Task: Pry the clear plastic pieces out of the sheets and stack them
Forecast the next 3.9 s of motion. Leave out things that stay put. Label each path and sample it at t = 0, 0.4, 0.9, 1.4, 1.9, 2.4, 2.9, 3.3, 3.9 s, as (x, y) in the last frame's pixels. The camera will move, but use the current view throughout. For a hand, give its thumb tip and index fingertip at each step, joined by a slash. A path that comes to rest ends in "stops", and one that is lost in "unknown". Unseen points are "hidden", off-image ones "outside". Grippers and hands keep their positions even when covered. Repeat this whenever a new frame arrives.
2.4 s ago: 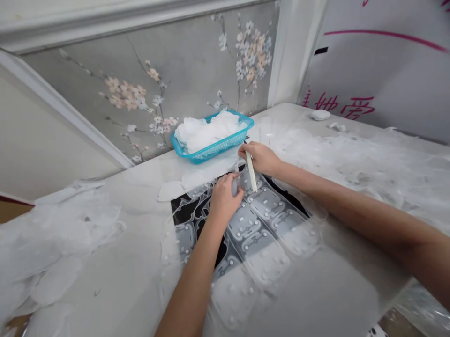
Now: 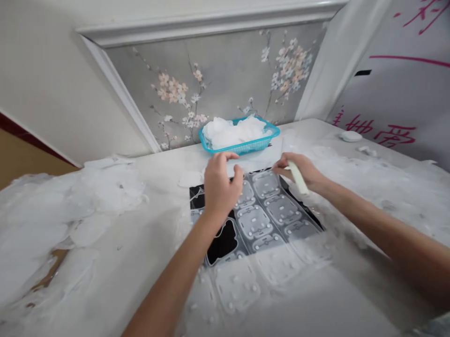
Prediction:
pale green craft knife: (297, 176) (329, 159) (305, 292) (277, 223) (240, 210) (238, 219) (243, 227) (236, 244) (235, 233)
clear molded plastic sheet: (255, 234) (254, 233) (255, 236) (258, 241) stops
translucent plastic piece: (232, 168) (213, 178) stops
translucent plastic piece: hidden (202, 209) (204, 219) (204, 219) (204, 219) (204, 219) (204, 219) (204, 219) (211, 219)
translucent plastic piece: hidden (209, 235) (215, 247) stops
left hand: (233, 167)/(236, 161) (218, 242)/(211, 213) (208, 238)/(204, 213) (216, 242)/(208, 210) (215, 245)/(207, 209) (216, 245)/(207, 209) (216, 245)/(198, 204) (217, 246)/(195, 203) (217, 246)/(194, 204)
right hand: (274, 170)/(286, 168) (312, 160)/(333, 152) (288, 271)/(293, 287) (257, 220)/(256, 230) (212, 232)/(220, 231) (211, 234)/(218, 235) (212, 218)/(209, 216) (217, 225)/(211, 222) (213, 216)/(216, 215)

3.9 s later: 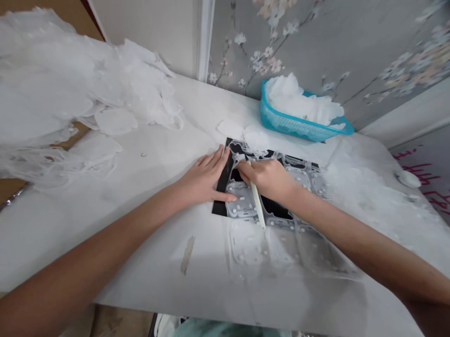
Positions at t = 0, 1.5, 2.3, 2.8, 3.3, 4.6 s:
pale green craft knife: (256, 197) (233, 166) (249, 152) (314, 174) (310, 148) (317, 136)
clear molded plastic sheet: (278, 220) (272, 210) (271, 211) (271, 211) (271, 208) (271, 208)
translucent plastic piece: (244, 171) (239, 166) (245, 162) (226, 178) (233, 175) (229, 182)
left hand: (236, 198)/(227, 149) (236, 168)/(223, 176) (231, 161)/(227, 177) (239, 157)/(236, 168) (237, 170)/(235, 158) (231, 177)/(233, 157)
right hand: (243, 171)/(242, 172) (235, 154)/(238, 153) (253, 141)/(254, 147) (262, 152)/(235, 148) (254, 151)/(255, 147) (268, 138)/(272, 143)

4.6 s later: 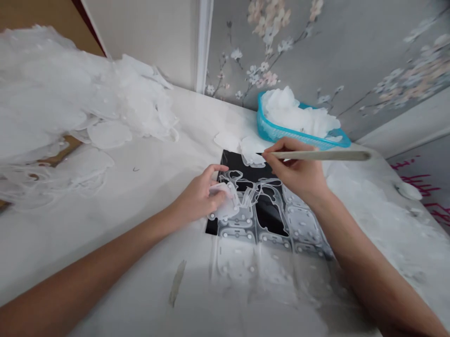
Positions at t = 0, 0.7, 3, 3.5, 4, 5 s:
pale green craft knife: (314, 155) (276, 180) hidden hidden hidden (297, 223)
translucent plastic piece: (225, 199) hidden (256, 149) stops
right hand: (264, 155)/(268, 160) (240, 170)/(258, 170) unknown

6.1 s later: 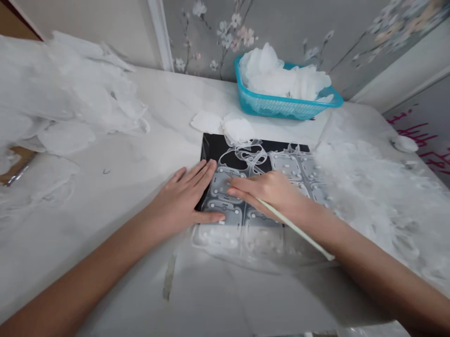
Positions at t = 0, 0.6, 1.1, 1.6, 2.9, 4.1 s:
pale green craft knife: (292, 226) (245, 220) (335, 116) (247, 207) (247, 193) (251, 199)
clear molded plastic sheet: (266, 213) (266, 213) (279, 212) (274, 223) (265, 213) (264, 204)
translucent plastic piece: (228, 183) (228, 183) (227, 192) (230, 185) (209, 158) (202, 176)
left hand: (225, 217)/(214, 165) (223, 217)/(213, 165) (224, 216)/(214, 165) (223, 200)/(219, 169) (199, 160)/(192, 162) (204, 175)/(202, 175)
right hand: (230, 190)/(234, 192) (230, 197)/(228, 192) (335, 91)/(320, 96) (229, 191)/(229, 183) (214, 172)/(219, 177) (223, 173)/(224, 179)

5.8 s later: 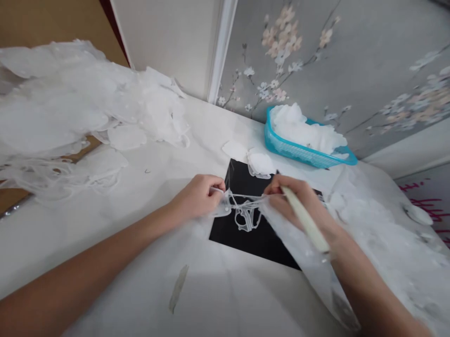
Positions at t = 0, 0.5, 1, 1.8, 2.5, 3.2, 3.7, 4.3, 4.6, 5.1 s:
pale green craft knife: (304, 217) (303, 226) (297, 244) (275, 244) (259, 232) (271, 238) (278, 236) (262, 234) (274, 239) (273, 248)
clear molded plastic sheet: (309, 248) (290, 234) (293, 234) stops
translucent plastic piece: (221, 203) (228, 202) (226, 204) (228, 210) (235, 206) (188, 161) (235, 203) (236, 200) (246, 200) (246, 200)
left hand: (215, 193)/(219, 200) (239, 192)/(236, 195) (231, 191)/(236, 195) (231, 198)/(243, 181) (232, 201)/(244, 191) (192, 156)/(184, 146) (240, 193)/(239, 185) (229, 199)/(226, 205) (228, 200)/(227, 216) (226, 195)/(225, 210)
right hand: (269, 201)/(278, 202) (280, 191)/(272, 185) (250, 210)/(242, 205) (242, 216)/(229, 205) (245, 203)/(238, 198) (245, 206)/(245, 211) (251, 200)/(253, 210) (246, 212)/(246, 211) (256, 217)/(254, 221) (257, 223)/(253, 233)

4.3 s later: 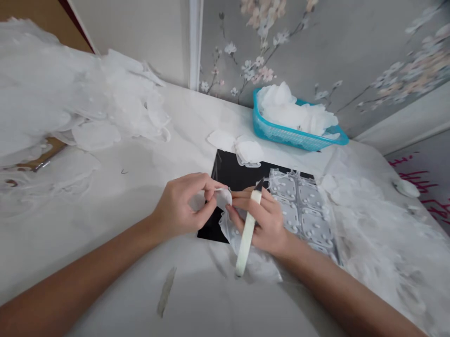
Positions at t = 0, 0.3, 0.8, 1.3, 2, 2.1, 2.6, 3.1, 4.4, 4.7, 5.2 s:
pale green craft knife: (249, 230) (260, 235) (260, 245) (260, 250) (251, 237) (248, 236) (257, 230) (252, 233) (357, 217) (378, 215) (346, 202)
translucent plastic piece: (219, 198) (228, 196) (228, 196) (227, 197) (221, 194) (219, 194) (226, 198) (221, 200) (265, 141) stops
left hand: (212, 196)/(208, 204) (209, 198)/(209, 217) (206, 193)/(206, 209) (209, 192)/(205, 212) (204, 195)/(210, 213) (202, 196)/(210, 211) (225, 191)/(222, 196) (221, 191)/(222, 195) (362, 181)/(391, 175) (294, 225)/(294, 202) (289, 202)/(283, 188)
right hand: (232, 208)/(231, 208) (242, 212)/(238, 218) (243, 220)/(238, 231) (244, 223)/(242, 236) (241, 213)/(233, 219) (240, 211)/(232, 217) (239, 200)/(253, 212) (235, 203)/(248, 213) (352, 177)/(346, 176) (358, 176)/(345, 182) (316, 191)/(310, 193)

